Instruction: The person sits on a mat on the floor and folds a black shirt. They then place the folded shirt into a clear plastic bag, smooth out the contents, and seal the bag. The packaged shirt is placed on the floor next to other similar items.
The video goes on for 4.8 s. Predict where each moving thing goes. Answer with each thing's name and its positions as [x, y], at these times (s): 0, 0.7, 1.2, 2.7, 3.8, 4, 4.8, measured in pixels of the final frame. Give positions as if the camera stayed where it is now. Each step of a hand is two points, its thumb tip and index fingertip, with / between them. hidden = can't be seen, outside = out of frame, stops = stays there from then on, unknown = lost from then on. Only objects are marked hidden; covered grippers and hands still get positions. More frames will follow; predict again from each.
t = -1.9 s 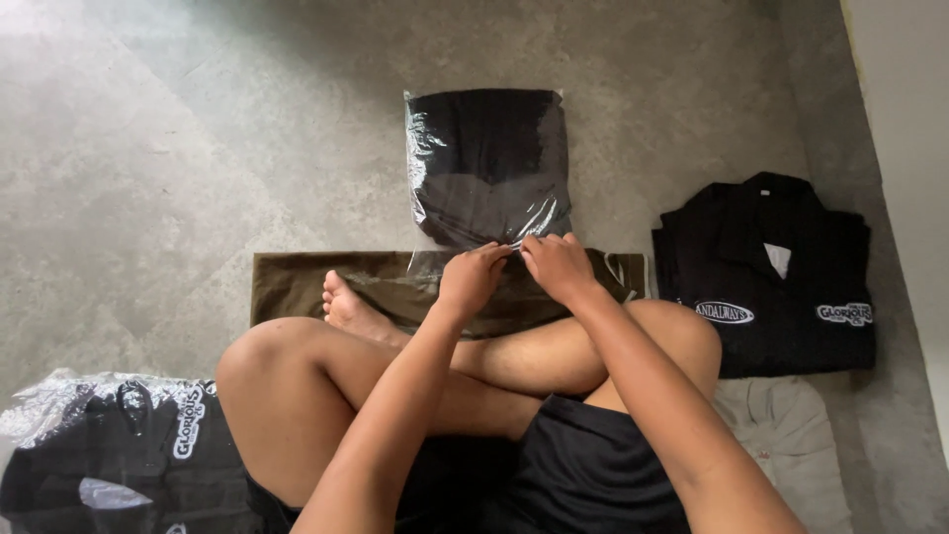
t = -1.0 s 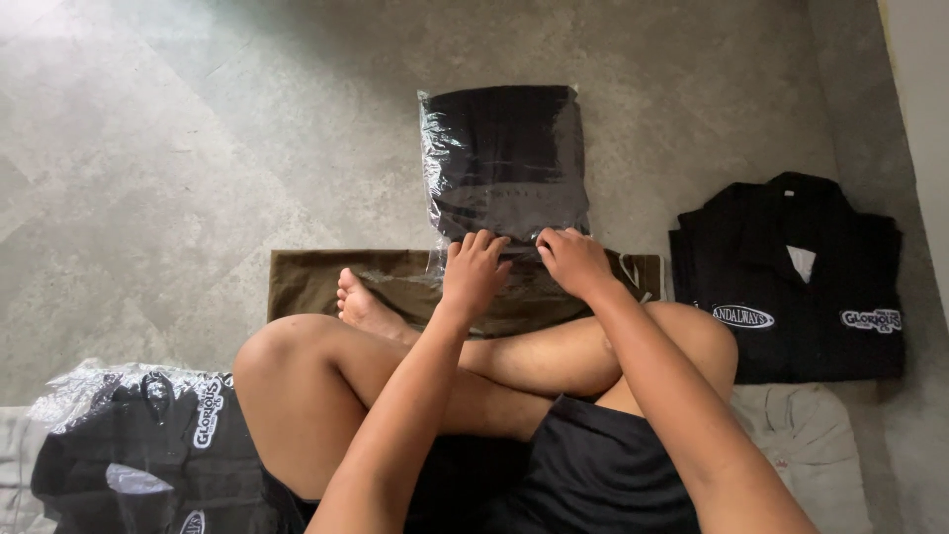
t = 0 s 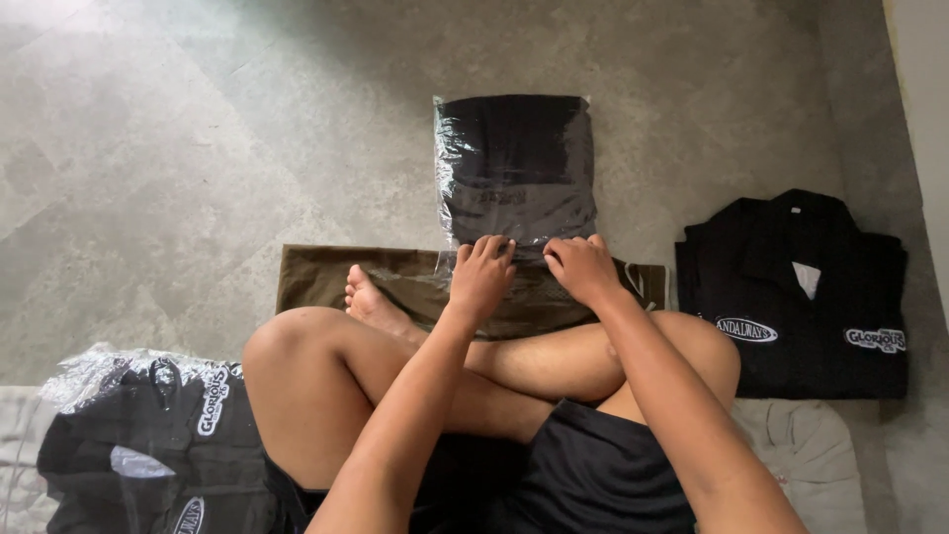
left hand: [512, 271]/[512, 246] [510, 269]/[513, 249] [512, 269]/[514, 258] [479, 275]/[472, 271] [478, 257]/[456, 256] [478, 257]/[455, 257] [470, 245]/[453, 250]
right hand: [548, 257]/[550, 258] [548, 263]/[549, 260] [548, 260]/[550, 254] [557, 253]/[561, 260] [556, 259]/[575, 265] [554, 259]/[577, 266] [554, 250]/[607, 220]

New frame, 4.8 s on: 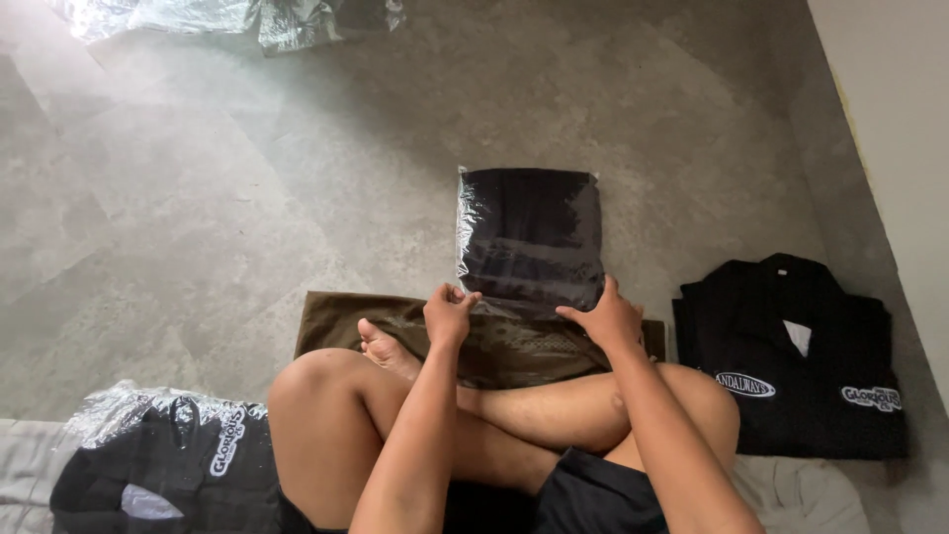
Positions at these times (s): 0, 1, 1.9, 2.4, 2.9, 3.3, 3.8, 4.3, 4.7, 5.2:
left hand: [479, 297]/[463, 302] [495, 298]/[476, 268] [526, 341]/[531, 312] [506, 327]/[505, 305] [501, 322]/[494, 306] [523, 320]/[517, 292] [523, 308]/[512, 290] [515, 322]/[523, 288] [483, 278]/[492, 268] [444, 262]/[448, 279]
right hand: [558, 304]/[607, 277] [560, 305]/[597, 287] [556, 309]/[560, 296] [552, 324]/[553, 308] [554, 313]/[558, 311] [553, 300]/[555, 297] [537, 314]/[542, 308] [536, 323]/[535, 305] [600, 287]/[621, 270] [626, 272]/[632, 282]

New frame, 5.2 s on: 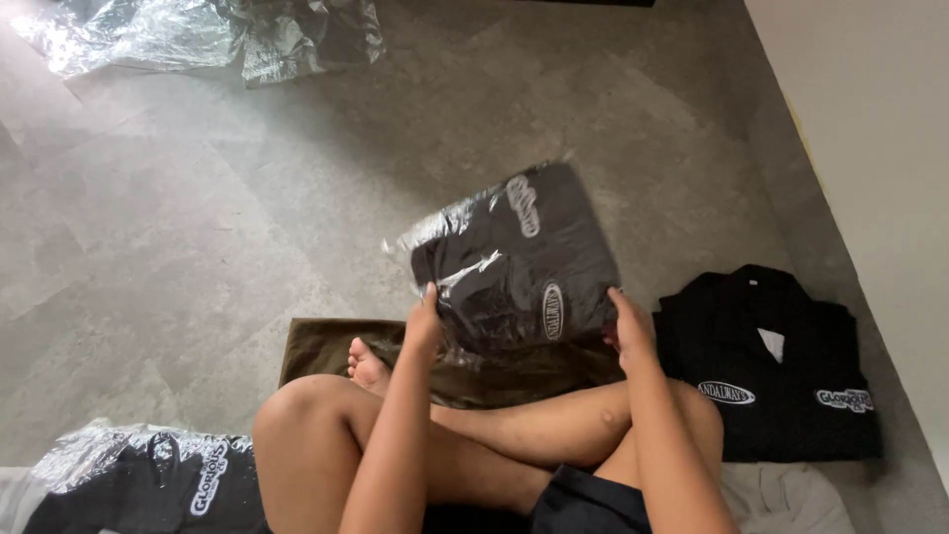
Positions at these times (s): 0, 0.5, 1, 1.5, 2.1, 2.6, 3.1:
folded black shirt in clear plastic bag: [512, 260] [525, 276] [509, 266] [509, 267] [513, 283] [512, 310] [509, 311]
left hand: [431, 283]/[435, 300] [408, 283]/[447, 292] [446, 301]/[458, 314] [457, 298]/[453, 308] [462, 298]/[454, 301] [449, 313]/[424, 287] [486, 318]/[462, 287]
right hand: [608, 286]/[615, 296] [616, 288]/[619, 303] [580, 306]/[557, 306] [571, 311]/[593, 309] [561, 310]/[583, 312] [557, 326]/[591, 298] [525, 332]/[552, 292]

